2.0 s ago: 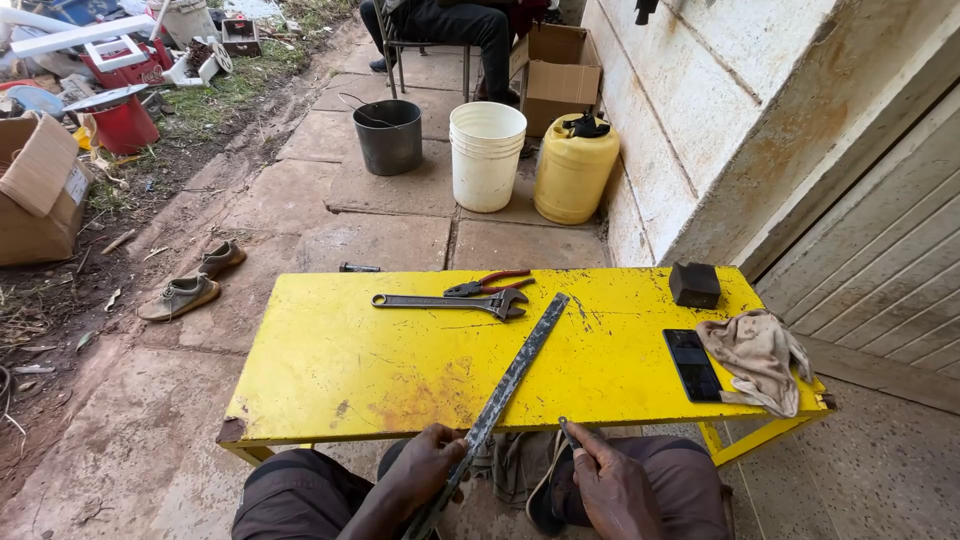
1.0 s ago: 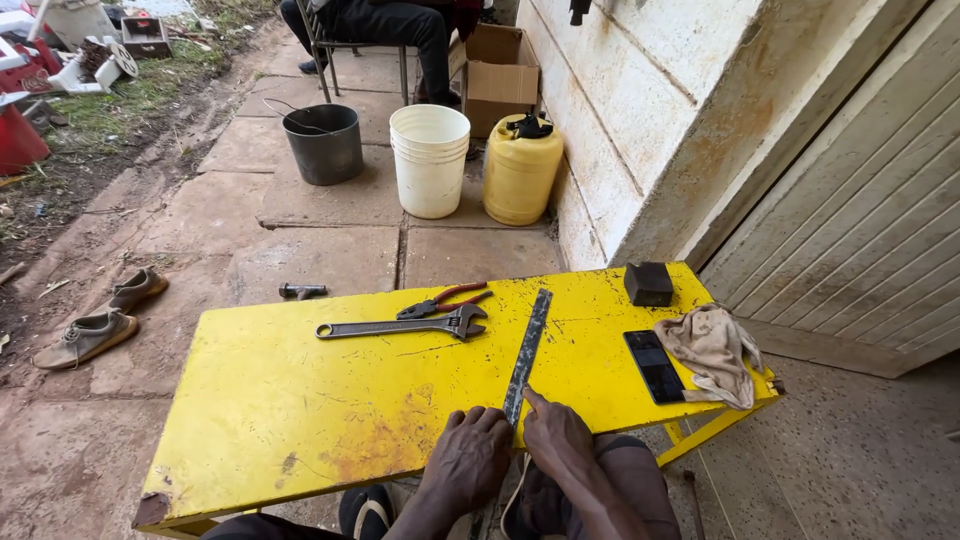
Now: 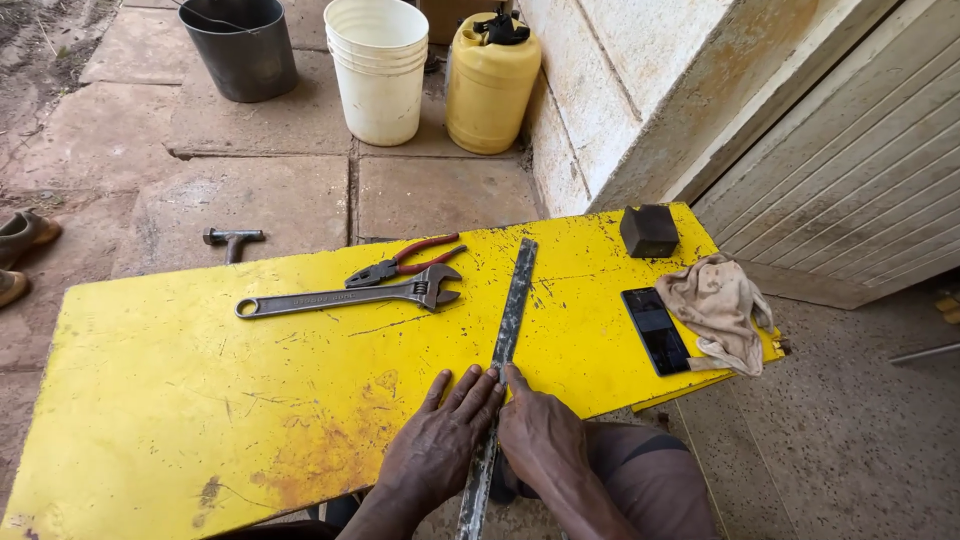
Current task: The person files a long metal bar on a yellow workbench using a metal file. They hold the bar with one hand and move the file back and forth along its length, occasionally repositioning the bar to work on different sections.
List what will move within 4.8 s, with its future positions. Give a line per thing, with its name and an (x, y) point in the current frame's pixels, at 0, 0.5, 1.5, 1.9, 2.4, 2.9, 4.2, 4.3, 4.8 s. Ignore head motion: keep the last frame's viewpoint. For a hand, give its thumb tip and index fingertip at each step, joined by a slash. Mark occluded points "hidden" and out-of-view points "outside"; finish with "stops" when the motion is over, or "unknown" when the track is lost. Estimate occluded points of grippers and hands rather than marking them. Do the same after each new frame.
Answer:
thin metal file: hidden hidden (585, 529) (581, 532) (575, 534) hidden (561, 439) (566, 382) (560, 354)
right hand: (507, 406)/(514, 365) (513, 396)/(513, 366) (505, 393)/(509, 363) (499, 389)/(503, 354) (504, 400)/(505, 364) (509, 390)/(513, 358) (528, 321)/(528, 297) (532, 285)/(530, 305) (531, 259)/(528, 245)

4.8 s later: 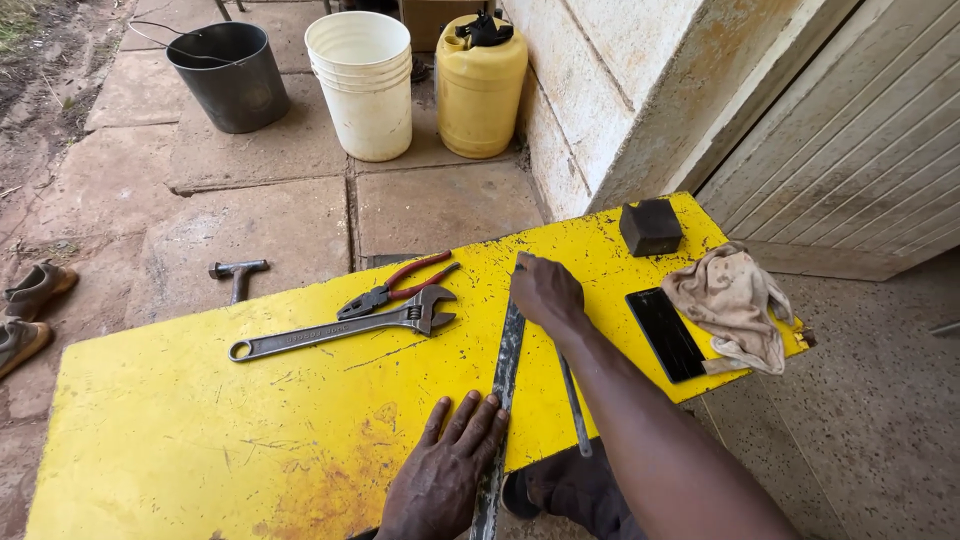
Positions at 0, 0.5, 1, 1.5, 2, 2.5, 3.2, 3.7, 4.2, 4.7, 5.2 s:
long flat metal bar: (502, 390) (502, 389) (503, 390) (502, 392) (500, 393) (499, 394) (502, 402) (501, 411) (495, 404) (494, 396) (495, 396)
thin metal file: (564, 368) (572, 386) (574, 414) (561, 388) (573, 384) (574, 397) (580, 439) (555, 427) (553, 438) (544, 480) (559, 493)
right hand: (524, 272)/(521, 256) (520, 290)/(515, 274) (521, 307)/(520, 282) (516, 286)/(518, 270) (520, 289)/(524, 270) (521, 297)/(522, 277) (532, 352)/(529, 336) (525, 324)/(528, 302) (517, 335)/(517, 309) (504, 364)/(509, 334) (507, 372)/(504, 336)

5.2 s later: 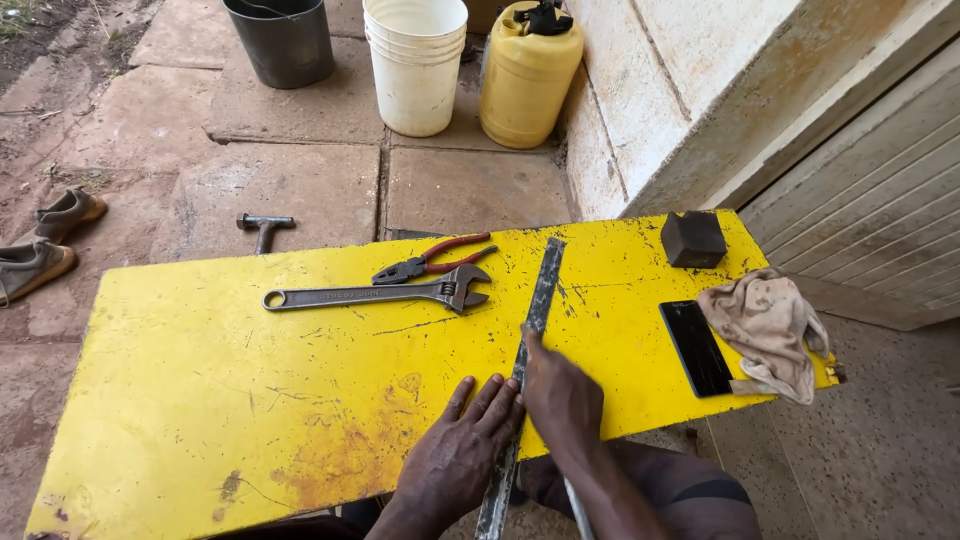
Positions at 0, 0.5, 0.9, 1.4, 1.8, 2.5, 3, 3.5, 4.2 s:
thin metal file: (571, 488) (571, 469) (569, 477) (570, 470) (569, 488) (581, 392) (575, 389) (582, 432) (559, 383)
right hand: (533, 361)/(533, 325) (532, 342)/(533, 307) (533, 354)/(541, 323) (532, 347)/(535, 314) (531, 362)/(539, 329) (560, 281)/(560, 267) (554, 285)/(555, 261) (547, 302)/(546, 350) (550, 280)/(555, 263)

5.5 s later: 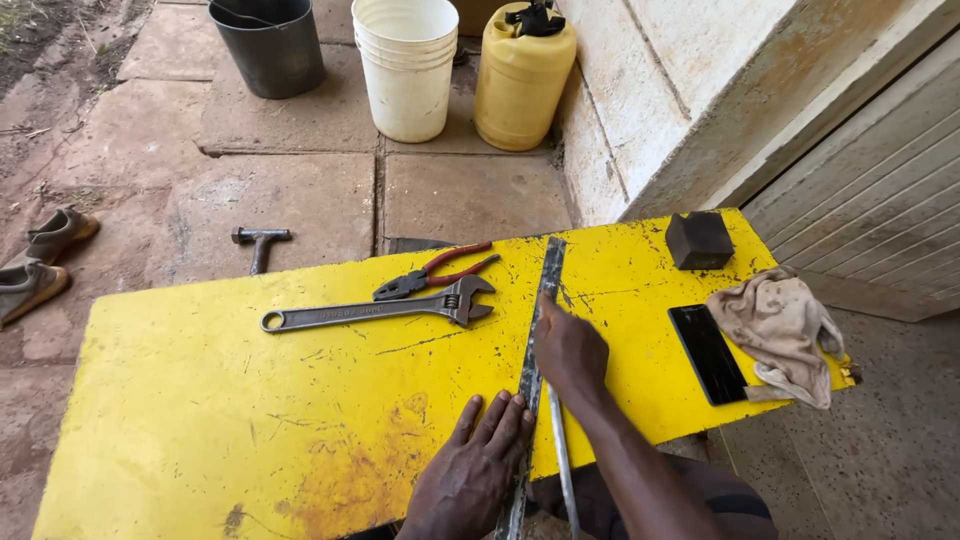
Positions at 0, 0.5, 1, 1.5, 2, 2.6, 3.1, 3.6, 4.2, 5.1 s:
thin metal file: (557, 417) (570, 367) (592, 362) (588, 369) (597, 349) (587, 410) (577, 369) (585, 363) (580, 455) (589, 499)
right hand: (542, 316)/(548, 295) (552, 275)/(553, 255) (557, 278)/(554, 257) (548, 281)/(544, 256) (557, 264)/(555, 243) (553, 315)/(554, 290) (554, 277)/(549, 251) (561, 273)/(556, 255) (543, 351)/(536, 316) (531, 386)/(521, 351)

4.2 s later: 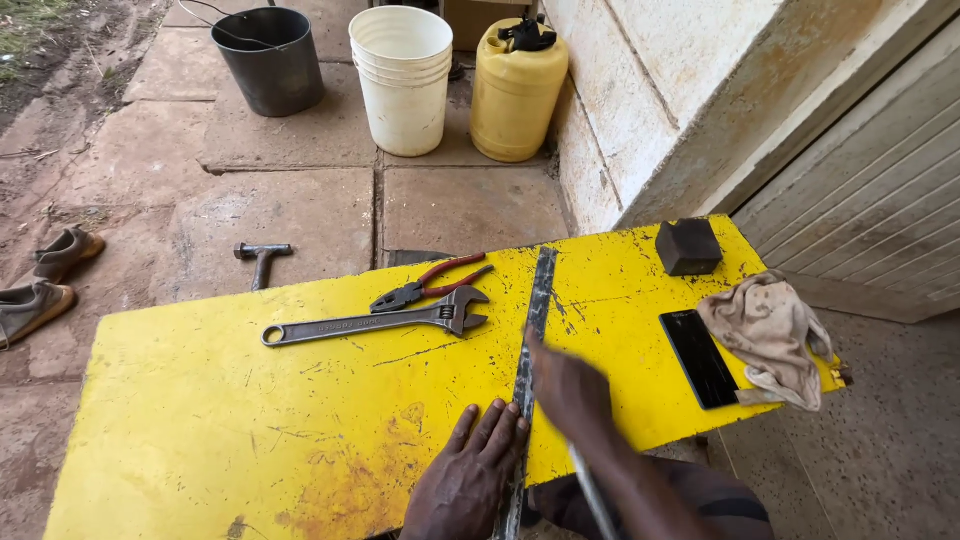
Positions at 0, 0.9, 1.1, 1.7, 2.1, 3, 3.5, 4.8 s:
thin metal file: (578, 461) (587, 504) (585, 511) hidden hidden (590, 435) (587, 447) (576, 481)
left hand: (504, 478)/(532, 425) (517, 475)/(528, 419) (521, 476)/(528, 417) (517, 470)/(531, 417) (514, 469)/(532, 418) (515, 475)/(528, 422) (534, 502)/(525, 417) (531, 485)/(529, 420)
right hand: (540, 359)/(532, 324) (528, 394)/(518, 359) (527, 401)/(521, 375) (532, 381)/(521, 356) (526, 358)/(515, 335) (544, 326)/(536, 299) (537, 328)/(532, 313) (526, 378)/(520, 342)

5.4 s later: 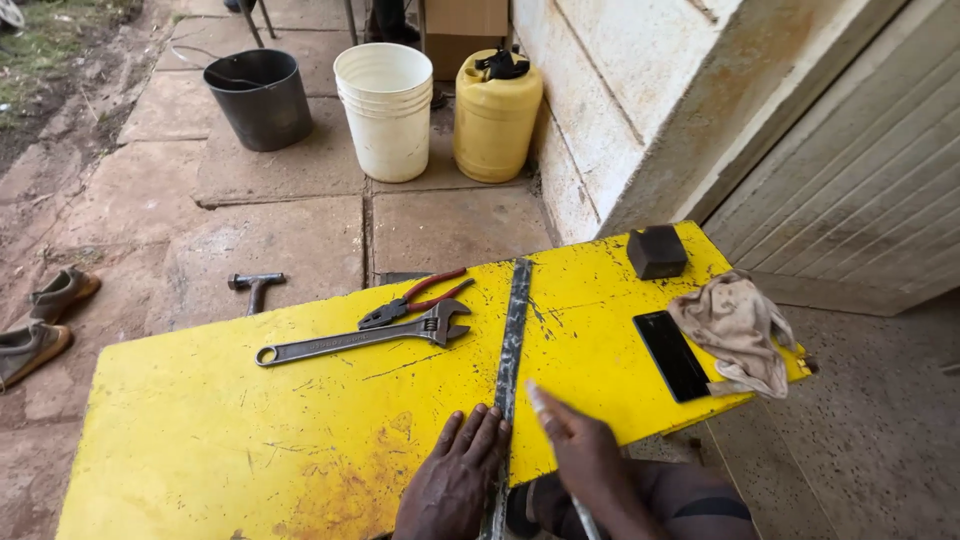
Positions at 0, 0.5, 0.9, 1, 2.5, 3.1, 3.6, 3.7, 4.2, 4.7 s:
long flat metal bar: (504, 399) (501, 452) (507, 461) (504, 465) (531, 502) (526, 463) (521, 468) (522, 454) (518, 459) (522, 449)
thin metal file: (574, 498) (612, 463) (630, 478) (628, 480) (640, 506) (597, 513) (590, 535) (587, 533) (523, 429) outside
left hand: (491, 475)/(512, 422) (508, 491)/(510, 426) (490, 484)/(496, 423) (472, 507)/(485, 436) outside outside outside outside/(502, 539) outside outside
right hand: (542, 414)/(537, 387) (594, 407)/(583, 378) (615, 421)/(602, 391) (611, 422)/(602, 394) (625, 462)/(612, 434) (571, 464)/(556, 435) (543, 447)/(542, 410) (541, 446)/(540, 411) (546, 481)/(541, 433) (544, 459)/(540, 418)

